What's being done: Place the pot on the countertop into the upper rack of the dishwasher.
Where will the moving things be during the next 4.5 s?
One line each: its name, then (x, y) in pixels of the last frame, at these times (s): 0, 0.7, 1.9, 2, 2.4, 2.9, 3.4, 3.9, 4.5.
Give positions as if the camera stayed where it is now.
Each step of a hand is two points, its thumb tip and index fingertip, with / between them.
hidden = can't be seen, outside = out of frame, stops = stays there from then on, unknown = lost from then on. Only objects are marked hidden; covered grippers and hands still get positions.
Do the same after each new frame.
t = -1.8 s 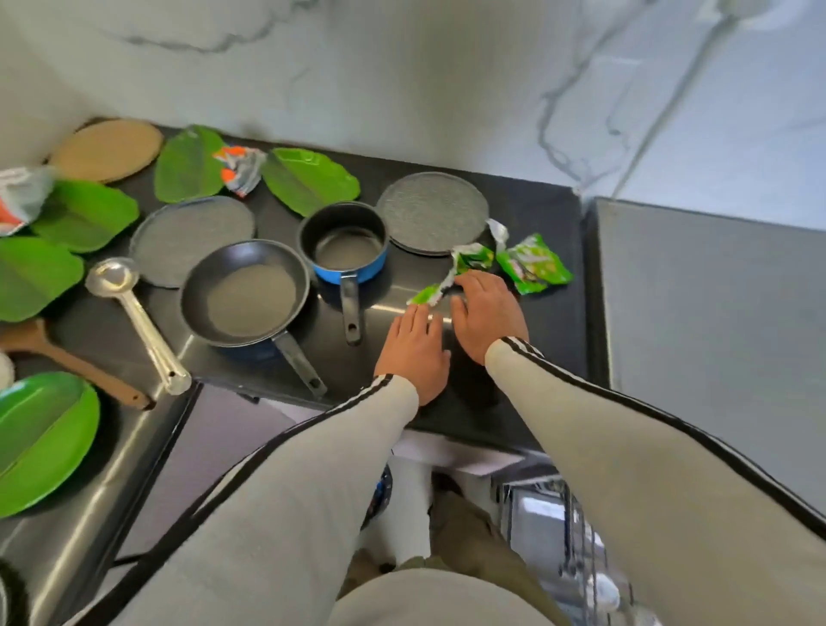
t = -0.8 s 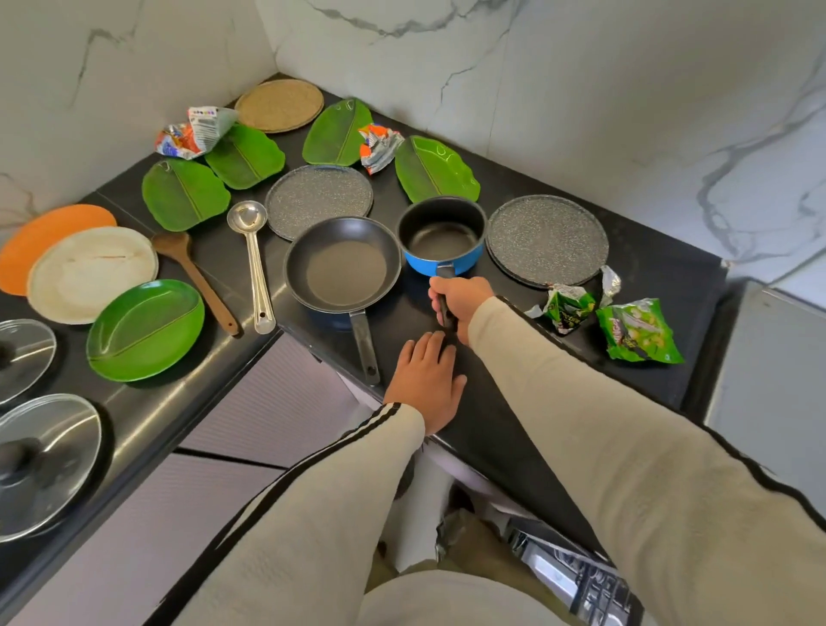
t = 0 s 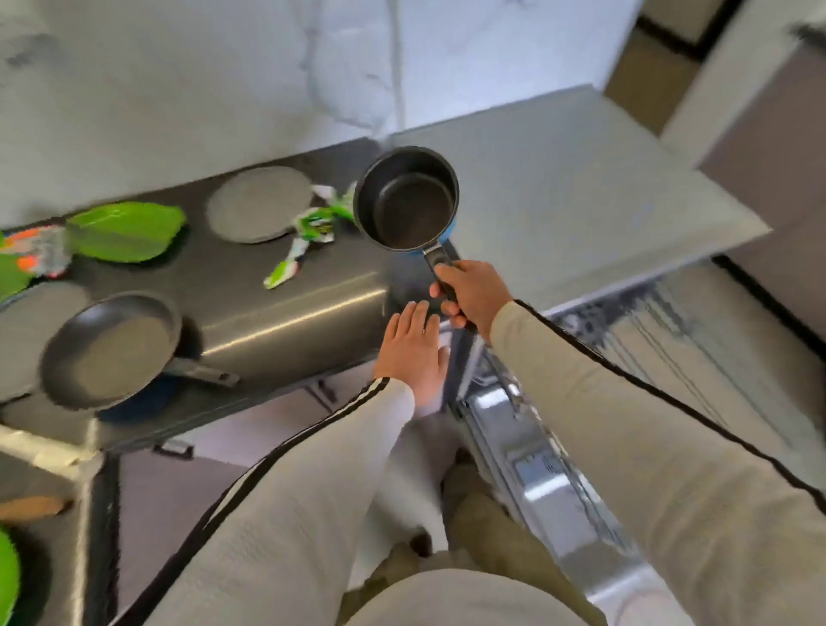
blue saucepan with black handle: (408, 204) (725, 374) (653, 339) (656, 330) (638, 317) stops
blue frying pan with dark interior: (111, 352) (111, 352) (111, 352) (111, 352) (111, 352) (111, 352) (111, 352) (111, 352) (136, 347)
left hand: (446, 344)/(435, 311) (618, 434)/(611, 404) (600, 434)/(584, 409) (601, 435)/(585, 410) (599, 436)/(583, 410) (602, 430)/(588, 402) (538, 397)/(527, 355) (285, 355)/(260, 320) (195, 387)/(179, 386)
right hand: (439, 270)/(437, 283) (737, 430)/(716, 434) (681, 392)/(691, 376) (681, 387)/(690, 369) (663, 363)/(667, 352) (646, 384)/(651, 364) (571, 366)/(571, 336) (298, 318)/(293, 296) (188, 361)/(204, 348)

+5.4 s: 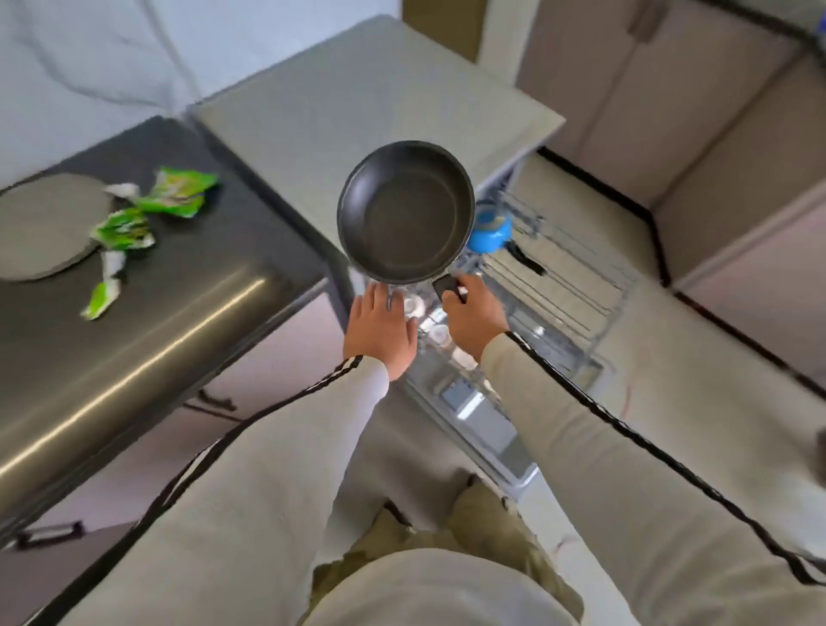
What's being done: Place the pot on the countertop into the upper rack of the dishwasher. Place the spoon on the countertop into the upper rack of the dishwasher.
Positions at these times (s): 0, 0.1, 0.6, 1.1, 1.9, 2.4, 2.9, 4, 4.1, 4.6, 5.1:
blue frying pan with dark interior: (407, 213) (466, 224) (555, 258) (471, 274) (456, 271) stops
left hand: (414, 317)/(396, 291) (465, 321)/(448, 294) (555, 347)/(539, 330) (490, 337)/(463, 321) (481, 344)/(457, 328) (488, 348)/(461, 324) (327, 396)/(283, 371) outside outside outside outside
right hand: (449, 291)/(451, 284) (499, 304)/(500, 296) (603, 295)/(604, 288) (534, 288)/(529, 269) (508, 284)/(507, 263) (511, 307)/(509, 285) (372, 346)/(362, 318) outside outside outside outside

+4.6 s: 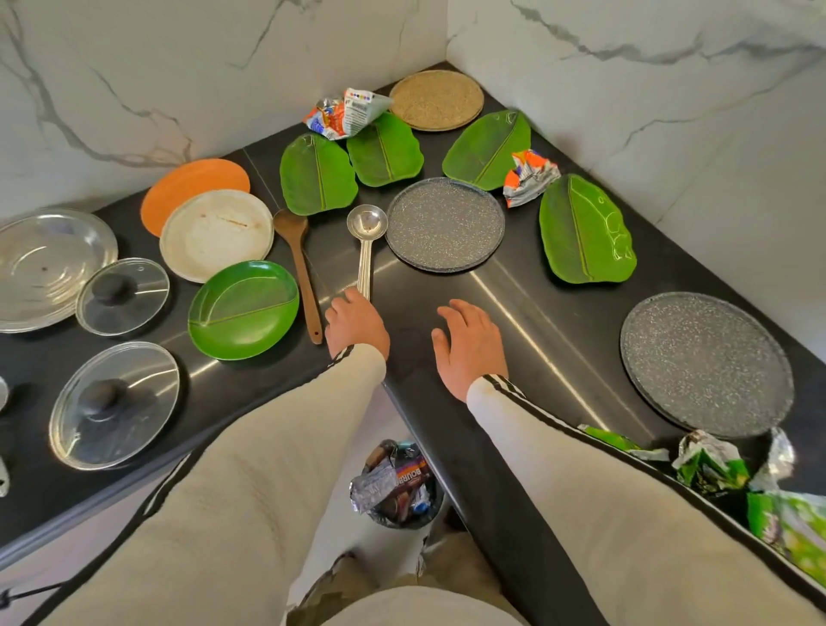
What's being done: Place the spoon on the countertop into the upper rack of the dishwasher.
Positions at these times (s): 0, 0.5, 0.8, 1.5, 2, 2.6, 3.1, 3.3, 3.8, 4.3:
long steel ladle: (365, 258) (350, 261) (307, 249) (218, 293) (276, 280) outside outside outside outside outside
wooden spoon: (301, 271) (301, 271) (301, 271) (295, 263) (347, 305) outside outside outside outside outside
left hand: (364, 319)/(352, 302) (356, 319)/(344, 314) (305, 310)/(305, 317) (219, 350)/(221, 363) (261, 338)/(267, 354) outside outside outside outside outside
right hand: (439, 329)/(444, 310) (414, 318)/(417, 298) (368, 319)/(371, 299) (299, 328)/(324, 303) (369, 349)/(382, 364) outside outside outside outside outside

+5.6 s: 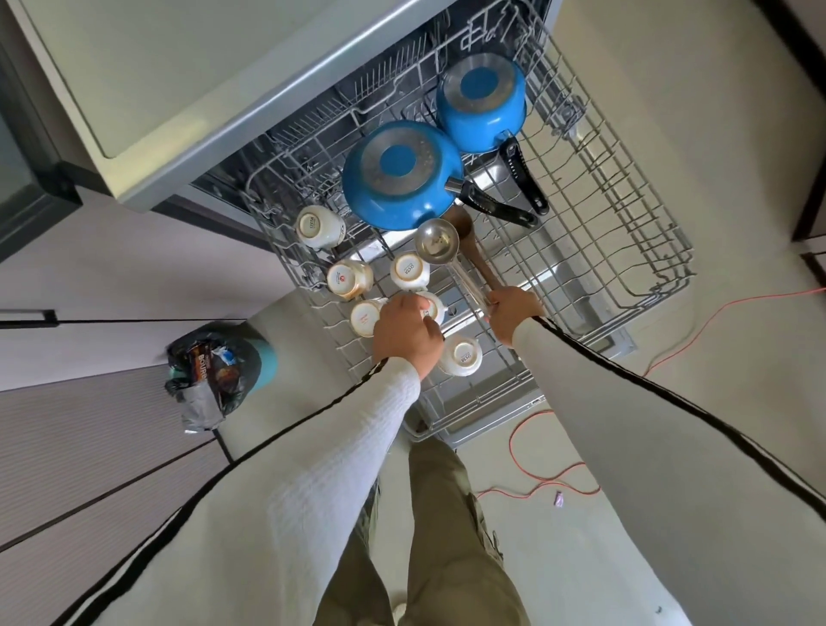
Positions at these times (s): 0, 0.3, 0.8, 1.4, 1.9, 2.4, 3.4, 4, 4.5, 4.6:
long steel ladle: (456, 267) (462, 271) (469, 286) (351, 380) hidden hidden hidden hidden hidden hidden
left hand: (427, 317)/(427, 307) (411, 348)/(401, 308) (372, 380)/(359, 333) (134, 404)/(94, 355) outside outside outside outside outside outside
right hand: (495, 312)/(489, 300) (498, 312)/(495, 308) (485, 337)/(478, 315) (184, 376)/(193, 319) outside outside outside outside outside outside

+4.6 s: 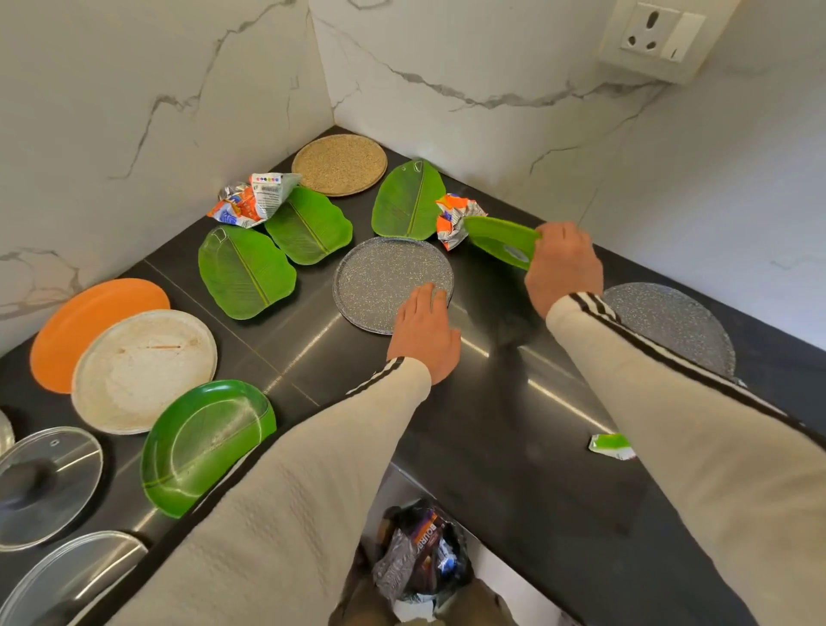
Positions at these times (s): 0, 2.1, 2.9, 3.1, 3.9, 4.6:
green leaf-shaped plate: (503, 241) (498, 264) (496, 289) (495, 296) stops
left hand: (454, 324)/(438, 287) (384, 289)/(380, 285) (299, 441)/(291, 419) (245, 486)/(236, 463) outside outside
right hand: (546, 246)/(545, 235) (529, 286)/(524, 284) unknown

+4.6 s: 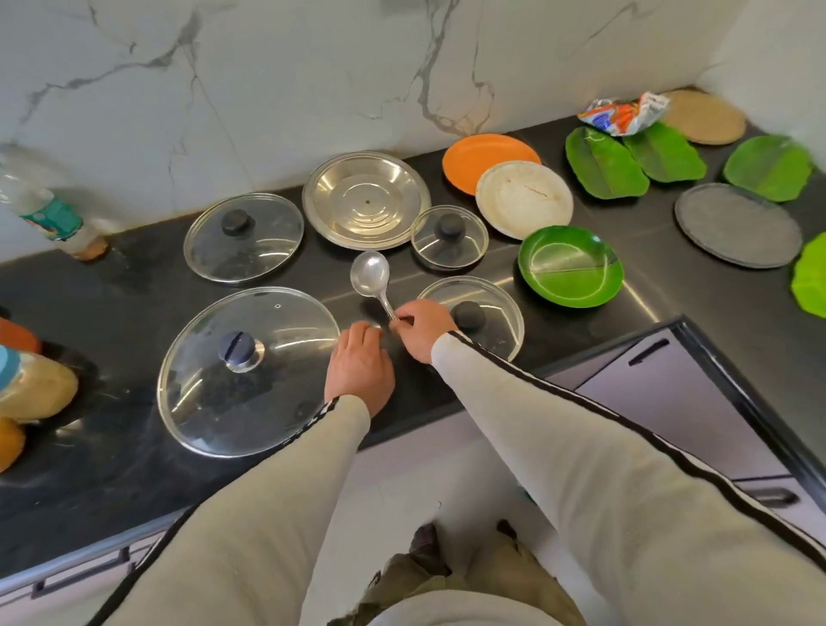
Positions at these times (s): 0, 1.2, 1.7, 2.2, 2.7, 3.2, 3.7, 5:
short steel serving spoon: (376, 285) (726, 263) (759, 268) outside outside outside outside outside
left hand: (380, 350)/(378, 337) (652, 295)/(638, 271) (705, 290)/(700, 267) outside outside outside outside outside
right hand: (395, 322)/(396, 323) (736, 306)/(723, 304) (770, 306)/(749, 312) outside outside outside outside outside

